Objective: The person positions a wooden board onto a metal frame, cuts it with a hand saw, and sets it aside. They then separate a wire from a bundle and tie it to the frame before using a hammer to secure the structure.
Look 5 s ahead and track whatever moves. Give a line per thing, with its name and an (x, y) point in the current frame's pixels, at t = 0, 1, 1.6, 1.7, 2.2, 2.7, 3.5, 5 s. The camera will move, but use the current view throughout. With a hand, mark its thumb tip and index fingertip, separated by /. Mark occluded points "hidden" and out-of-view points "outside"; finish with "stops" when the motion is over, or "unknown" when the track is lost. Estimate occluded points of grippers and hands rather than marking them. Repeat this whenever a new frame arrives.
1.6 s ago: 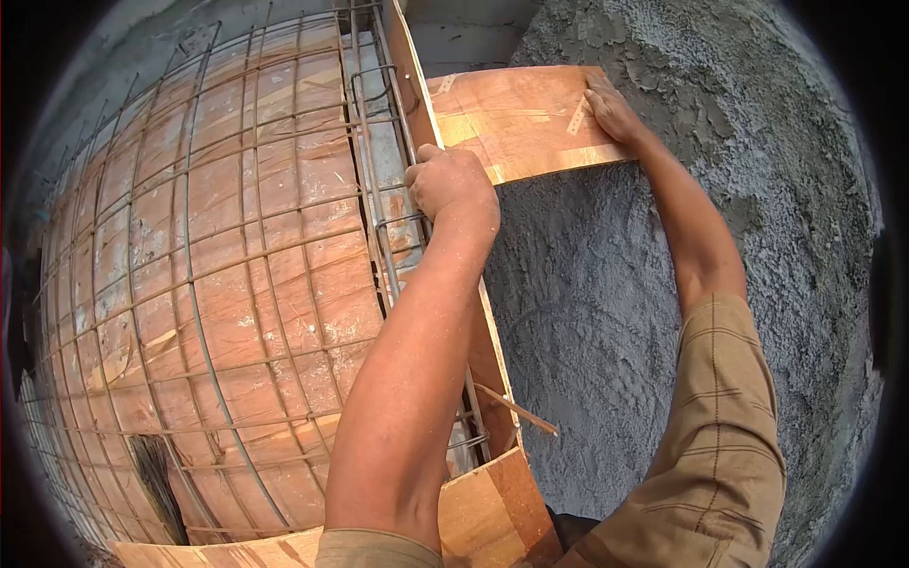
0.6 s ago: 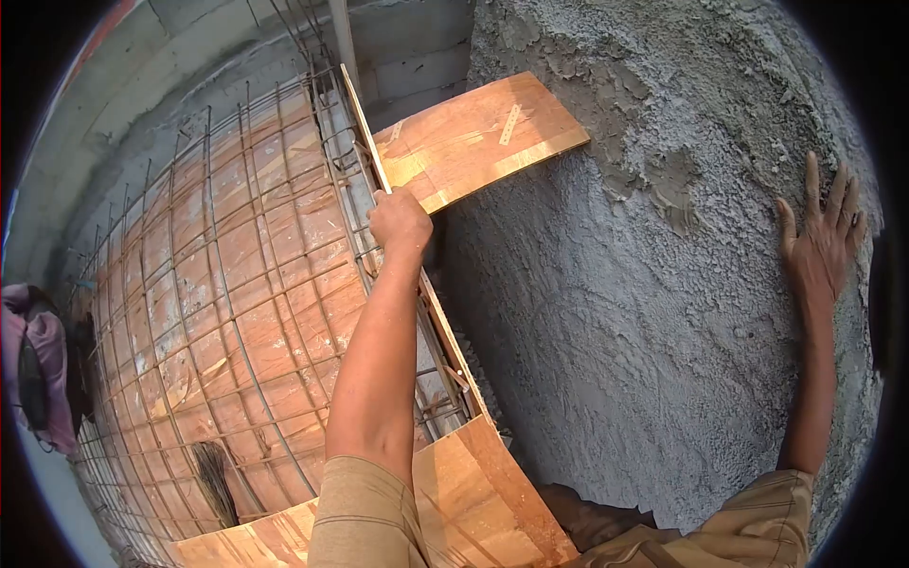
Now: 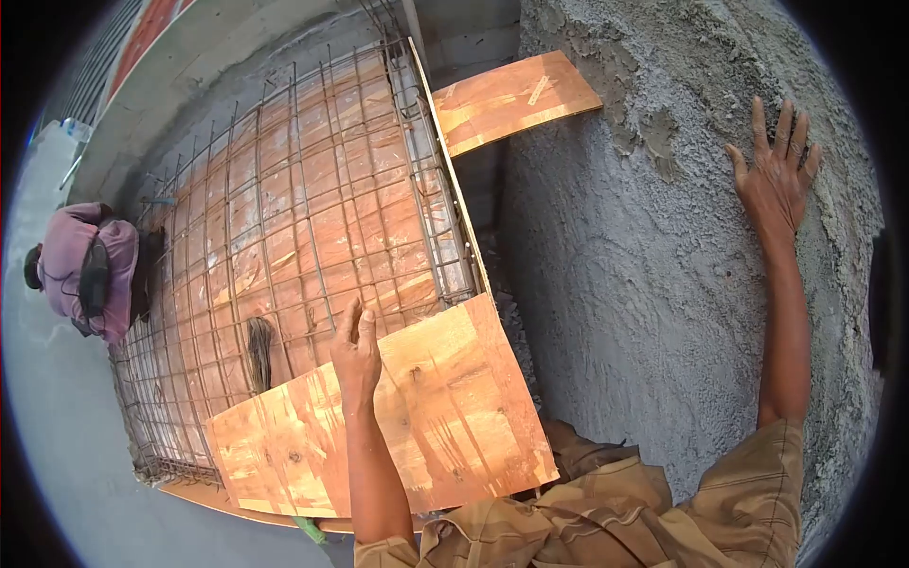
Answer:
large plywood board: (384, 422) (384, 422) (384, 422) (384, 422) (384, 422) (384, 422) (384, 422) (362, 467)
left hand: (370, 312)/(355, 299) (439, 545)/(438, 531) (449, 529)/(473, 518) (461, 538)/(475, 527) (522, 548)/(505, 534) (525, 548)/(514, 532) (526, 544)/(516, 534) outside/(390, 551)
right hand: (734, 149)/(759, 105) (776, 176)/(792, 125) (785, 241)/(811, 193) (775, 219)/(796, 170) (772, 204)/(792, 151) (750, 218)/(775, 172) (525, 495)/(537, 470) (529, 529)/(526, 527)

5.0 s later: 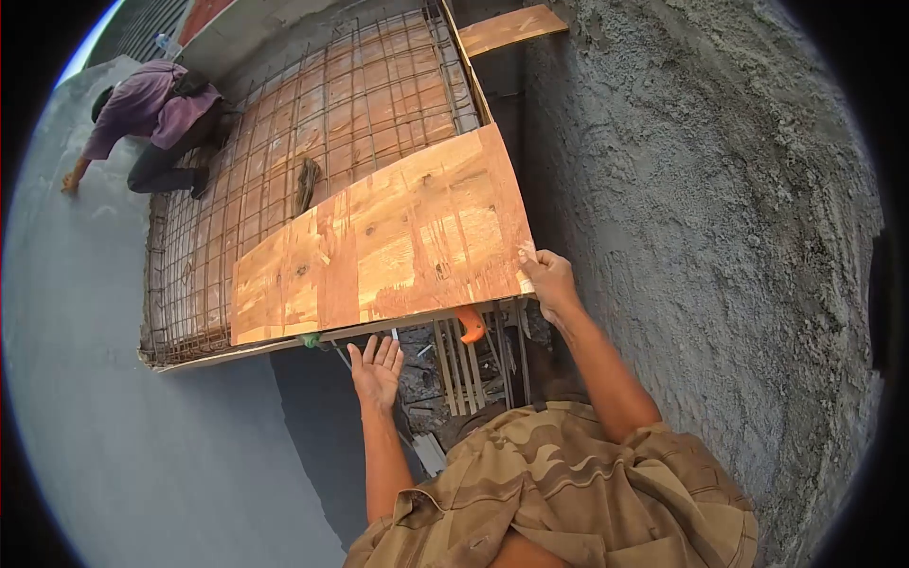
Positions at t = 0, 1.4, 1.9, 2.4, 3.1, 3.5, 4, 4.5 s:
large plywood board: (372, 244) (335, 225) (270, 253) (428, 163) (703, 122) (599, 159) (604, 224) (644, 217)
left hand: (351, 345)/(378, 335) (348, 356)/(337, 323) (230, 396)/(237, 361) (313, 301)/(329, 246) (611, 141)/(598, 125) (514, 210)/(519, 188) (491, 307)/(474, 292) (479, 357)/(481, 357)
right hand: (521, 255)/(519, 261) (557, 370)/(553, 358) (540, 348)/(547, 325) (668, 234)/(676, 194) (739, 196)/(747, 188) (755, 259)/(758, 243) (714, 346)/(719, 341) (732, 356)/(736, 351)

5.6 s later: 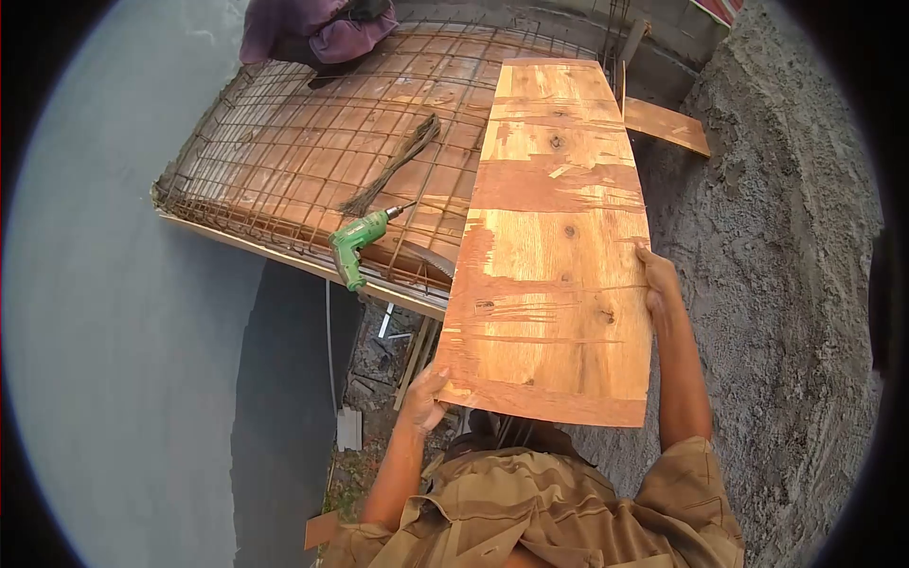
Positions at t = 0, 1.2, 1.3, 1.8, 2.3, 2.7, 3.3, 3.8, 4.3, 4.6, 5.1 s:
large plywood board: (557, 220) (488, 148) stops
hand saw with orange handle: (433, 260) (433, 260) (433, 260) (494, 295) (503, 313) (543, 320) (549, 283) (546, 272) (546, 264) (544, 264) (555, 267)
bundle of tie wire: (393, 165) (393, 165) (393, 165) (393, 165) (393, 165) (393, 165) (393, 165) (393, 165) (404, 146) (396, 139) (349, 135)
left hand: (447, 367)/(457, 353) (436, 437)/(438, 439) (439, 430)/(440, 432) (437, 426)/(437, 425) (424, 439)/(425, 438) (429, 415)/(430, 414) (440, 355)/(439, 351) (385, 213)/(382, 208) (375, 182)/(359, 190) (355, 157)/(339, 158) (308, 181)/(292, 190)
right hand: (640, 242)/(629, 251) (529, 172)/(530, 181) (531, 179)/(532, 188) (496, 328)/(511, 297) (524, 341)/(523, 322) (561, 378)/(563, 350) (523, 323)/(551, 300) (518, 322)/(536, 297) (523, 322)/(538, 294) (522, 323)/(537, 295) (539, 329)/(549, 303)

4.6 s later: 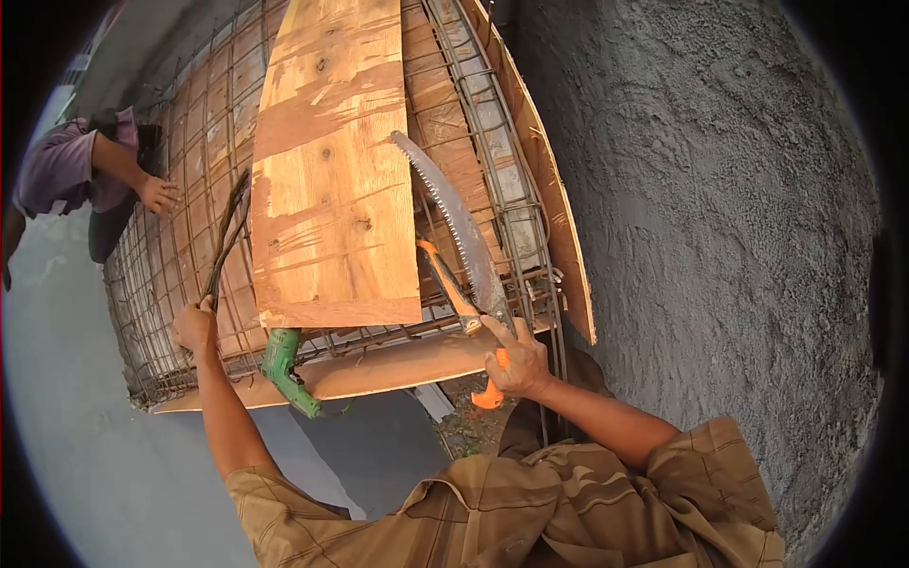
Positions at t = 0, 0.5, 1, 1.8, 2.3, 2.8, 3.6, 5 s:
hand saw with orange handle: (476, 263) (491, 258) (400, 232) stops
bundle of tie wire: (227, 234) (182, 301) (239, 316) (314, 263) (209, 270) (76, 317) stops
single thin tie wire: hidden hidden hidden (317, 171) (659, 134) (755, 341) (753, 456) (621, 415)
left hand: (208, 297)/(201, 309) (190, 401)/(192, 408) (244, 460)/(240, 461) (284, 439)/(273, 441) (196, 378)/(192, 383) (520, 461)/(502, 405) (704, 480)/(705, 466) (612, 416)/(603, 416)
right hand: (493, 357)/(490, 315) (514, 362)/(509, 329) (277, 252)/(282, 213) (325, 143)/(338, 145) (789, 98)/(781, 97) unknown

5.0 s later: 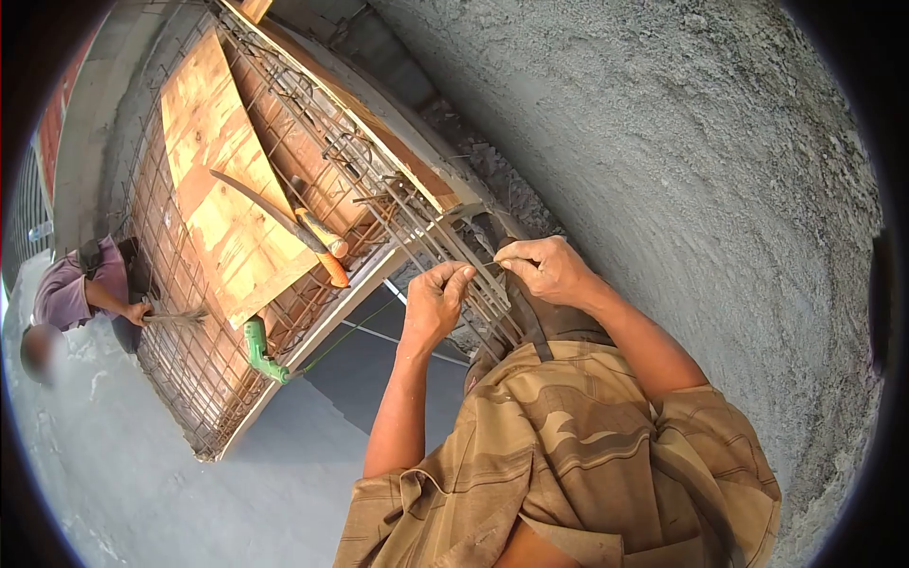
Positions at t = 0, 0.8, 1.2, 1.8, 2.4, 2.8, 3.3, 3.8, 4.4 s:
single thin tie wire: (486, 266) (435, 128) (426, 161) (419, 154) (408, 151) (412, 139) (422, 139) (416, 148) (417, 155)
left hand: (470, 269)/(472, 276) (378, 119)/(338, 121) (386, 141)/(332, 132) (386, 145)/(331, 128) (390, 142)/(335, 124) (408, 94)/(396, 88) (405, 132)/(407, 133) (403, 133)/(405, 135) (410, 148)/(407, 145)
right hand: (508, 262)/(500, 256) (441, 124)/(436, 128) (437, 155)/(433, 158) (427, 155)/(422, 153) (414, 154)/(411, 151) (421, 143)/(417, 140) (432, 143)/(426, 139) (428, 153)/(422, 152) (428, 157)/(421, 158)

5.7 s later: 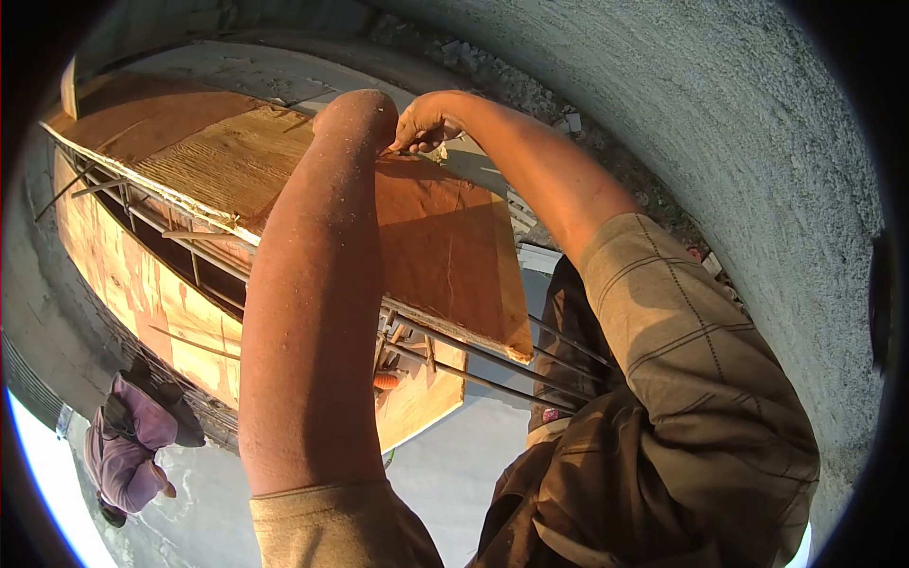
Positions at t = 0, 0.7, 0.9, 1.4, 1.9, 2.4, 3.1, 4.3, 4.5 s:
single thin tie wire: (386, 152) (401, 157) (401, 159) (409, 164) (403, 167) (402, 249) (339, 436) (287, 359) (296, 371)
left hand: (364, 152)/(368, 151) (362, 153)/(364, 156) (371, 153)/(367, 155) (408, 162)/(397, 165) (392, 160)/(390, 152) (332, 343)/(296, 311) (358, 394)/(346, 376) (436, 353)/(348, 367) (434, 343)/(348, 350)
right hand: (387, 148)/(394, 148) (419, 158)/(417, 162) (408, 161)/(414, 169) (409, 169)/(406, 174) (407, 165)/(412, 175) (426, 252)/(443, 274) (333, 496)/(348, 474) (284, 365)/(289, 349) (292, 377)/(296, 360)

